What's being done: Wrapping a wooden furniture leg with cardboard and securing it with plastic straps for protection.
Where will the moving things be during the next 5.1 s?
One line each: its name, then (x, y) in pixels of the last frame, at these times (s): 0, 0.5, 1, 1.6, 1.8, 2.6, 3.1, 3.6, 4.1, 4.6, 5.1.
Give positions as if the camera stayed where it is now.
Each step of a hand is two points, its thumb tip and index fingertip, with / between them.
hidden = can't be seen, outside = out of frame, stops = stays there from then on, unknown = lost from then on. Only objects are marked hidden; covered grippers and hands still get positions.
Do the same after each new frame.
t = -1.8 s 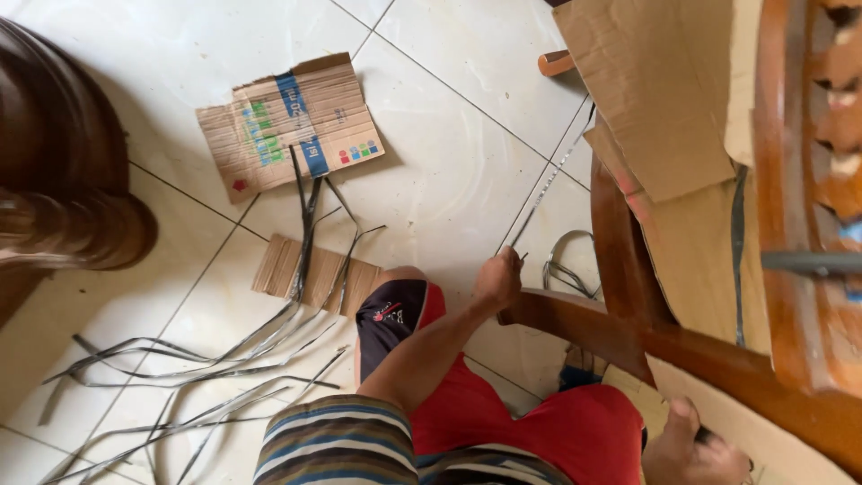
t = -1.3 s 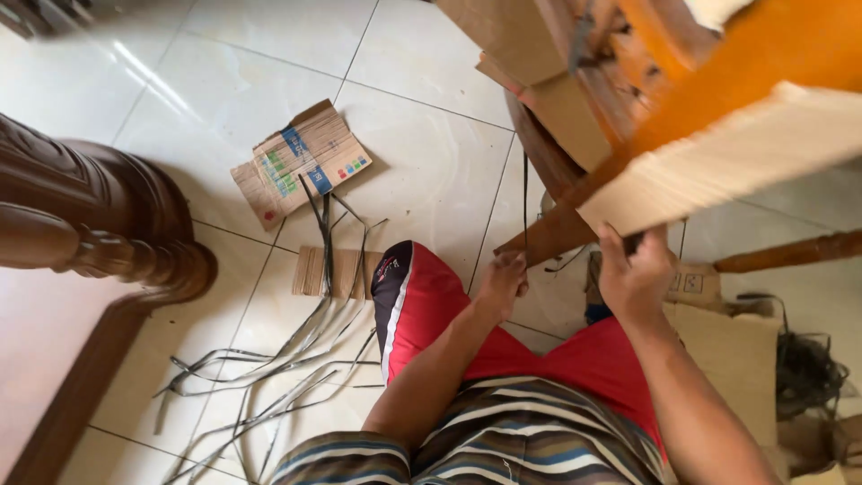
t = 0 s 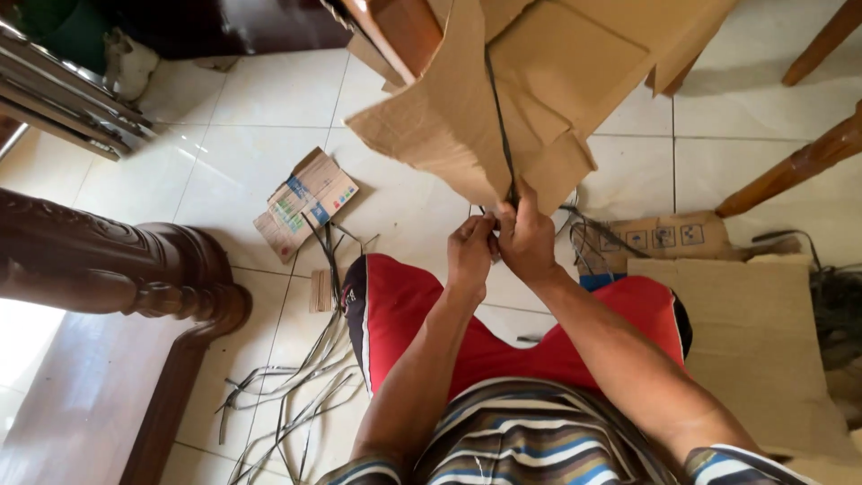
creased brown cardboard sheet: (444, 115) (449, 108) (438, 102) (435, 105) (428, 100) (422, 88) (427, 104) (447, 118) (447, 118) (447, 118) (464, 108)
long black plastic strap: (509, 168) (506, 199) (509, 196) (515, 185) (516, 182) (490, 220) (488, 221) (507, 219) (508, 207) (500, 217) (510, 204)
left hand: (488, 219)/(499, 233) (482, 200)/(493, 223) (491, 210)/(495, 225) (504, 204)/(496, 227) (505, 206)/(497, 231) (487, 225)/(478, 235) (496, 217)/(486, 239) (504, 211)/(513, 226) (501, 222)/(500, 235) (509, 269)/(493, 231) (502, 201)/(488, 210)
right hand: (499, 205)/(514, 176) (504, 210)/(509, 205) (507, 220)/(502, 221) (515, 233)/(509, 236) (510, 239)/(504, 242) (398, 116)/outside (427, 157)/(490, 42) (520, 227)/(513, 226) (503, 209)/(498, 218) (497, 205)/(488, 220) (506, 213)/(496, 228)

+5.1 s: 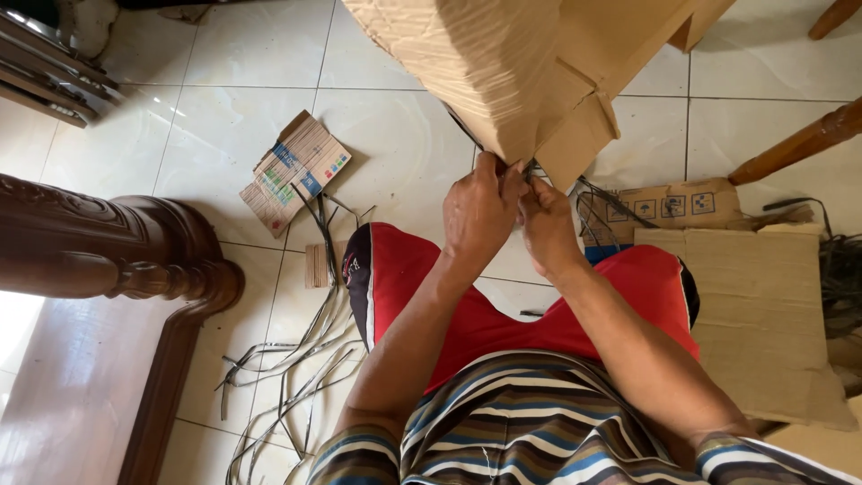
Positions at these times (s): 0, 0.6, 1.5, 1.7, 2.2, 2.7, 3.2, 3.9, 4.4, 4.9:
long black plastic strap: (525, 172) (523, 176) (527, 178) (522, 177) (528, 175) (529, 175) (523, 185) (511, 207) (510, 211) (509, 185)
left hand: (518, 169)/(501, 179) (509, 180)/(509, 180) (527, 170)/(502, 181) (507, 180)/(506, 178) (533, 174)/(515, 176) (531, 176)/(491, 181) (531, 177)/(521, 191) (524, 183)/(518, 194) (522, 187)/(521, 196) (522, 192)/(524, 208)
right hand: (520, 183)/(508, 200) (515, 188)/(499, 204) (513, 193)/(495, 210) (511, 195)/(497, 214) (516, 194)/(498, 211) (514, 196)/(498, 217) (513, 200)/(497, 219) (549, 209)/(536, 204) (520, 178)/(518, 180) (515, 180)/(529, 195)

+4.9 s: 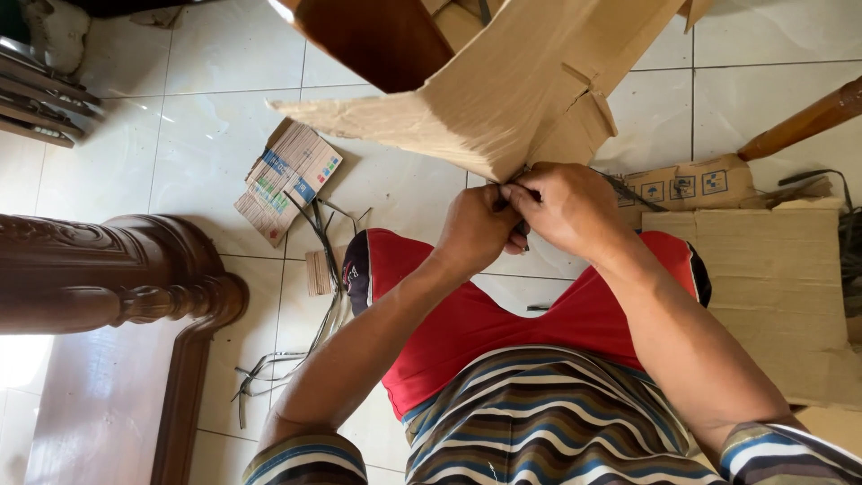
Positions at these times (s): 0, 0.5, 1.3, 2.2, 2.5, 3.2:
creased brown cardboard sheet: (478, 105) (478, 105) (469, 79) (426, 75) (422, 82) (416, 68)
long black plastic strap: (505, 195) (504, 193) (501, 193) (508, 206) (514, 194) (520, 133)
left hand: (519, 202)/(523, 217) (522, 211)/(525, 226) (489, 212)/(489, 206) (498, 225)/(501, 224) (506, 225)/(512, 221) (488, 191)/(436, 188)
right hand: (511, 192)/(527, 205) (506, 195)/(509, 195) (506, 186)/(512, 197) (484, 170)/(518, 140) (481, 174)/(524, 134) (488, 170)/(518, 147)

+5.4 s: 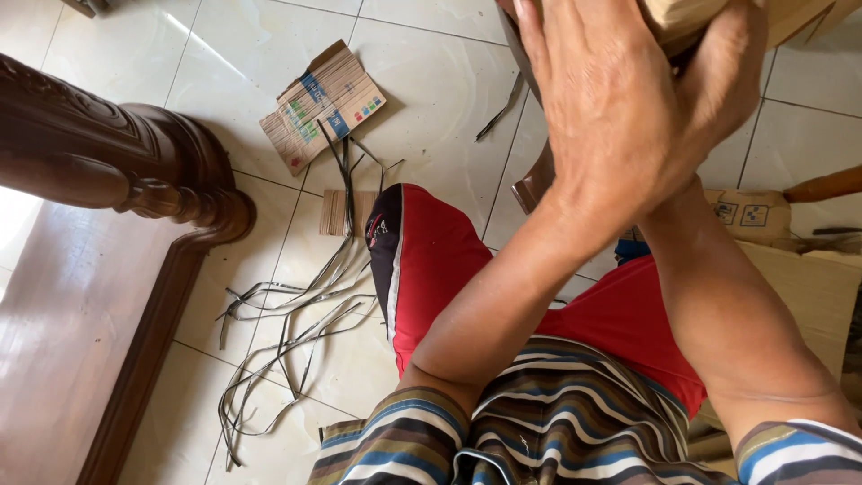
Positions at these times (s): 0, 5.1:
left hand: (737, 14)/outside (296, 235)/(300, 233)

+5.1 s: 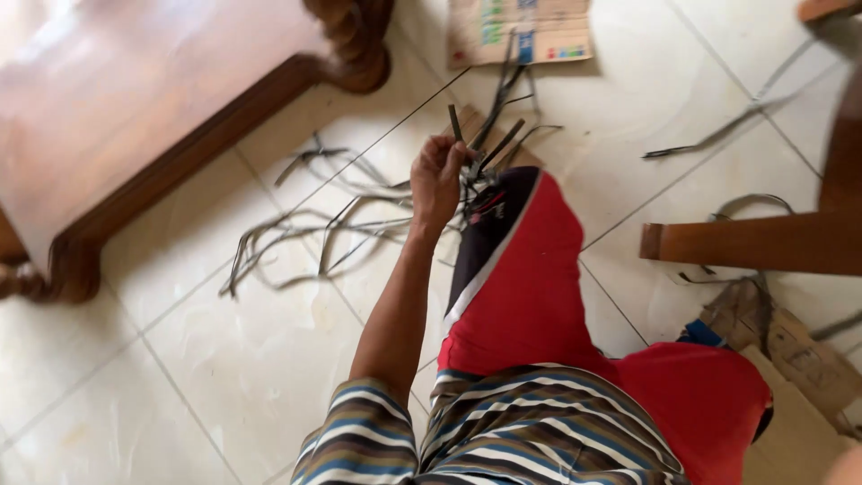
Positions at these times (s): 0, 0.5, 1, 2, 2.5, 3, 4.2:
bunch of black plastic straps: (471, 159) outside outside outside outside outside outside
left hand: (461, 145)/(462, 146) outside outside outside outside outside outside

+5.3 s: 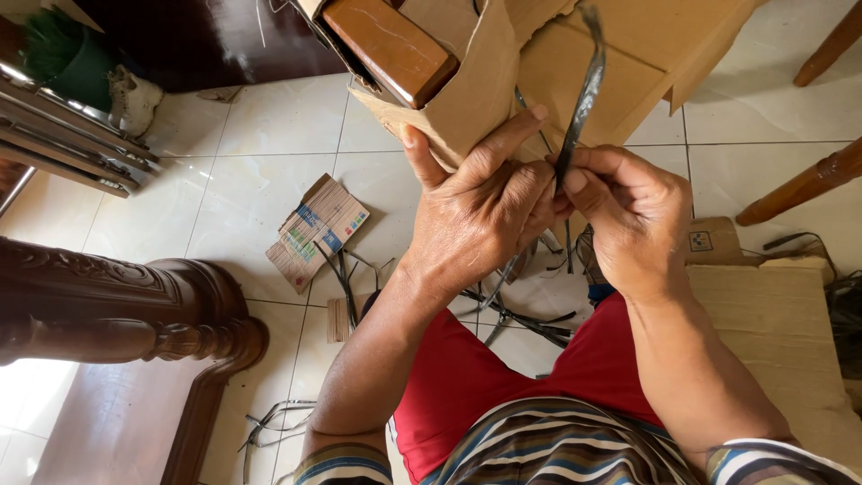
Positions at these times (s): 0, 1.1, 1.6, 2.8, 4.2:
creased brown cardboard sheet: (465, 108) (467, 110) (463, 111) (466, 115) (495, 122)
single dark plastic strap: (563, 168) (565, 190) (567, 185) (564, 206) (627, 82)
left hand: (554, 175)/(531, 189) (551, 179)/(548, 179) (550, 177)/(555, 177) (530, 172)/(539, 184) (560, 167)/(540, 186)
right hand: (569, 174)/(564, 163) (571, 192)/(564, 202) (581, 187)/(586, 168) (546, 275)/(540, 270) (573, 151)/(565, 152)

